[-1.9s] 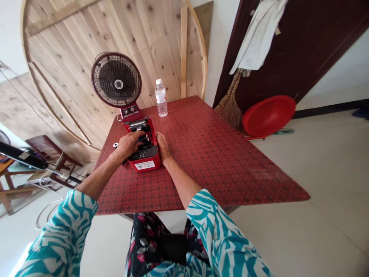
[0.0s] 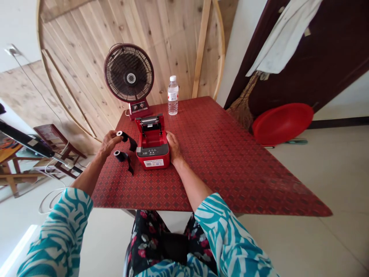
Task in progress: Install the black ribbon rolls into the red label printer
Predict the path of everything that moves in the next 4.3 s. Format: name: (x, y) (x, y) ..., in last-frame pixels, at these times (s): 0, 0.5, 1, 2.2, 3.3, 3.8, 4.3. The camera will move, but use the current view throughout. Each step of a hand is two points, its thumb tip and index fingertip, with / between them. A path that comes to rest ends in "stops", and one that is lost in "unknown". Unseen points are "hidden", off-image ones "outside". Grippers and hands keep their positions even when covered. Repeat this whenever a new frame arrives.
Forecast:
black ribbon roll: (122, 136) (151, 137) (152, 142) hidden hidden hidden hidden
left hand: (123, 138)/(119, 136) (154, 142)/(155, 137) (156, 144)/(157, 143) (147, 158)/(152, 152) (139, 148)/(144, 145) (139, 148)/(137, 142) (140, 150)/(139, 146)

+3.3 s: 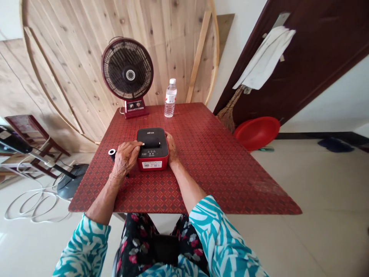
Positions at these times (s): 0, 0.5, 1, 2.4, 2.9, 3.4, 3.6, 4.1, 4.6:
left hand: (138, 148)/(143, 145) (138, 148)/(135, 142) (139, 151)/(137, 146) (139, 137)/(139, 135) (148, 136)/(149, 134) (144, 136)/(144, 131) (147, 134)/(147, 129) (147, 143)/(152, 144) (150, 141)/(152, 137)

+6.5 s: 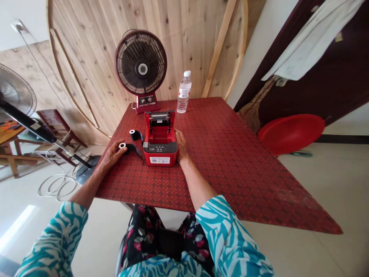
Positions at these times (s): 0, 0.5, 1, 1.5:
black ribbon roll: (129, 140) (135, 127) (157, 135) (156, 139)

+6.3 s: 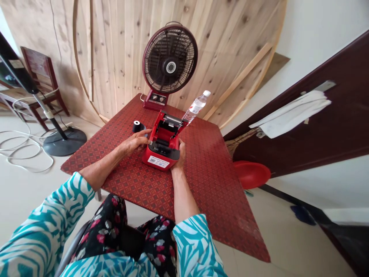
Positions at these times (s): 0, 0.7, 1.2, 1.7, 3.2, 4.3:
black ribbon roll: (163, 142) (161, 140) (161, 142) (163, 139) (132, 133) (132, 133)
black ribbon roll: (138, 126) (138, 126) (138, 126) (138, 126) (138, 126) (160, 138)
left hand: (149, 143)/(153, 132) (161, 142)/(165, 143) (161, 143)/(163, 144) (162, 142)/(168, 140) (137, 132)/(136, 127) (155, 138)/(164, 141)

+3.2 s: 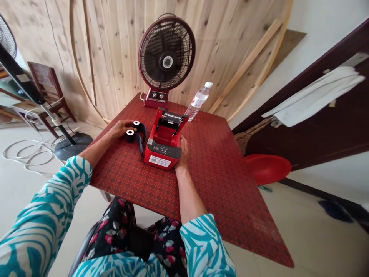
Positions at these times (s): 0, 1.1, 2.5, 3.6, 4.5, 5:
black ribbon roll: (138, 126) (162, 137) hidden hidden hidden hidden
left hand: (138, 132)/(137, 127) (156, 137)/(165, 140) (156, 152)/(159, 142) (155, 141)/(159, 132) (148, 138)/(151, 122) (150, 141)/(156, 123)

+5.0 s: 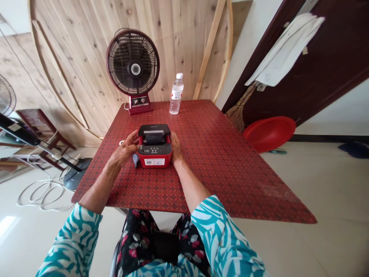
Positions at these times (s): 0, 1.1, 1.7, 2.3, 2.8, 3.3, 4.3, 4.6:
black ribbon roll: (122, 145) (122, 145) (122, 145) (122, 145) (122, 145) (122, 145) (124, 146) (119, 138)
black ribbon roll: hidden (159, 137) (157, 139) (154, 138) (155, 135) (136, 119) (134, 135) (134, 135)
left hand: (140, 147)/(142, 129) (155, 134)/(153, 133) (153, 138)/(157, 134) (150, 137)/(157, 139) (151, 138)/(155, 133) (132, 124)/(133, 113) (127, 151)/(124, 143) (124, 139)/(122, 135)

